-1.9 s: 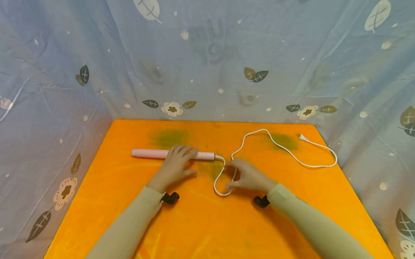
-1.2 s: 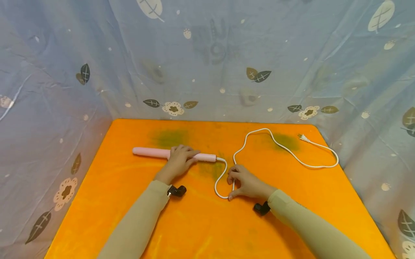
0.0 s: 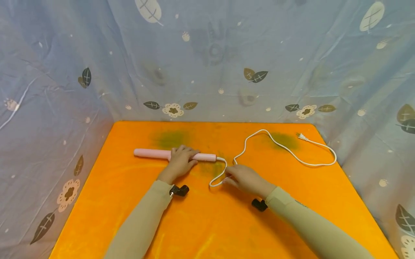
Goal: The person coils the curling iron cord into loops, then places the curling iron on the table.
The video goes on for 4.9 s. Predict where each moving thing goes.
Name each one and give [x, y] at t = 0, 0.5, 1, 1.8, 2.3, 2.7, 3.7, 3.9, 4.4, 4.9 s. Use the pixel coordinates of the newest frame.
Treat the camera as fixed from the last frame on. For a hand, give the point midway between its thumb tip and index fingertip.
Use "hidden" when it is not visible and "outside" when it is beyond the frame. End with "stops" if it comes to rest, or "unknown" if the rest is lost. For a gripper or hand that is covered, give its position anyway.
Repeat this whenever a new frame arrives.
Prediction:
pink curling iron: [175, 155] [178, 160] [179, 163] [179, 153] [177, 155] [178, 164] [180, 167] [178, 165] [175, 159] [175, 157]
white power cord with plug: [266, 131] [263, 131] [262, 130] [260, 137] [260, 139] [259, 147] [265, 151] [259, 146] [254, 143] [254, 146]
left hand: [200, 157] [202, 165] [203, 168] [200, 151] [201, 153] [205, 166] [204, 170] [201, 168] [198, 158] [198, 154]
right hand: [226, 182] [220, 164] [222, 156] [220, 172] [219, 174] [218, 173] [227, 148] [225, 151] [217, 166] [215, 173]

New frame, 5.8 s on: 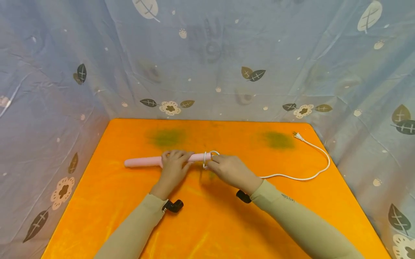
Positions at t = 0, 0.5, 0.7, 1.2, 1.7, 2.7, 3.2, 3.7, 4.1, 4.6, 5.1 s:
white power cord with plug: [265, 177] [279, 176] [282, 176] [283, 179] [281, 184] [281, 180] [275, 190] [269, 194] [265, 193] [254, 163] [252, 147]
left hand: [194, 158] [197, 167] [197, 168] [196, 168] [195, 168] [196, 167] [195, 161] [196, 156] [196, 155] [199, 165] [198, 168]
right hand: [208, 169] [211, 159] [213, 151] [216, 150] [214, 156] [212, 152] [213, 165] [212, 171] [209, 177] [210, 168] [214, 157]

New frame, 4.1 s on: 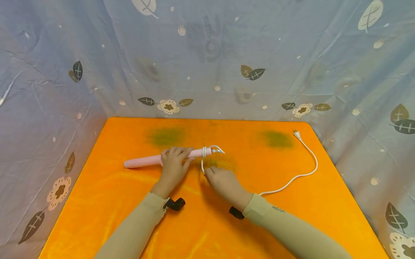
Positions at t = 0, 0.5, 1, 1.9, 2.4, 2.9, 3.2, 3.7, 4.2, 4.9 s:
pink curling iron: [169, 158] [169, 164] [170, 167] [171, 167] [171, 163] stops
white power cord with plug: [265, 193] [253, 163] [252, 147] [209, 158] [206, 162] [206, 161] [207, 158] [208, 157] [203, 158] [206, 161]
left hand: [195, 155] [198, 164] [197, 167] [197, 170] [196, 164] [196, 161] [196, 162] [198, 165] [195, 162] [198, 160]
right hand: [208, 177] [209, 168] [213, 157] [216, 159] [211, 168] [207, 174] [223, 162] [225, 145] [213, 164] [208, 179]

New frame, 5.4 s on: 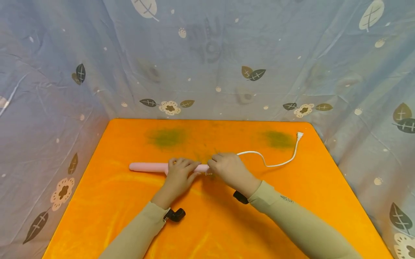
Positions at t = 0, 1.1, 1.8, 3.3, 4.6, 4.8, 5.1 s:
right hand: [212, 171] [217, 157] [211, 170] [212, 174] [217, 165] [216, 170] [214, 172]

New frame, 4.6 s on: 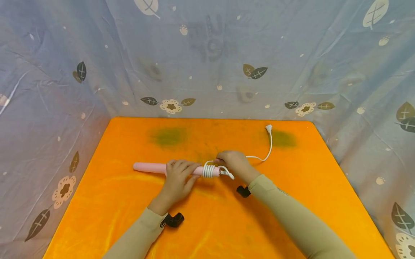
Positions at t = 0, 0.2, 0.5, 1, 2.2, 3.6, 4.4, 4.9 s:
white power cord with plug: [209, 170] [209, 171] [208, 168] [209, 164] [207, 170] [207, 173] [205, 167] [207, 161]
left hand: [201, 172] [201, 172] [201, 169] [201, 165] [202, 169] [200, 174] [199, 169] [200, 162]
right hand: [217, 164] [217, 169] [215, 171] [212, 178] [212, 174] [222, 157] [212, 177] [206, 181]

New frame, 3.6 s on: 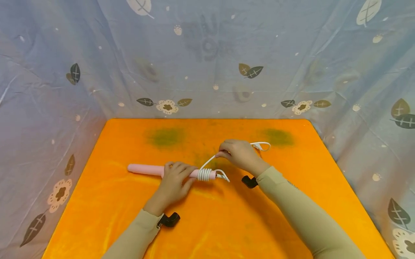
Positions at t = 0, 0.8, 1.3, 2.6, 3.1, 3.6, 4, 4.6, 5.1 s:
white power cord with plug: [204, 173] [202, 168] [204, 161] [205, 169] [203, 169] [209, 174] [209, 174] [209, 173] [206, 165]
left hand: [197, 175] [196, 169] [197, 162] [192, 169] [192, 170] [197, 176] [196, 175] [196, 175] [193, 169]
right hand: [219, 157] [210, 177] [203, 181] [209, 182] [210, 174] [211, 166] [215, 154] [215, 160] [207, 175]

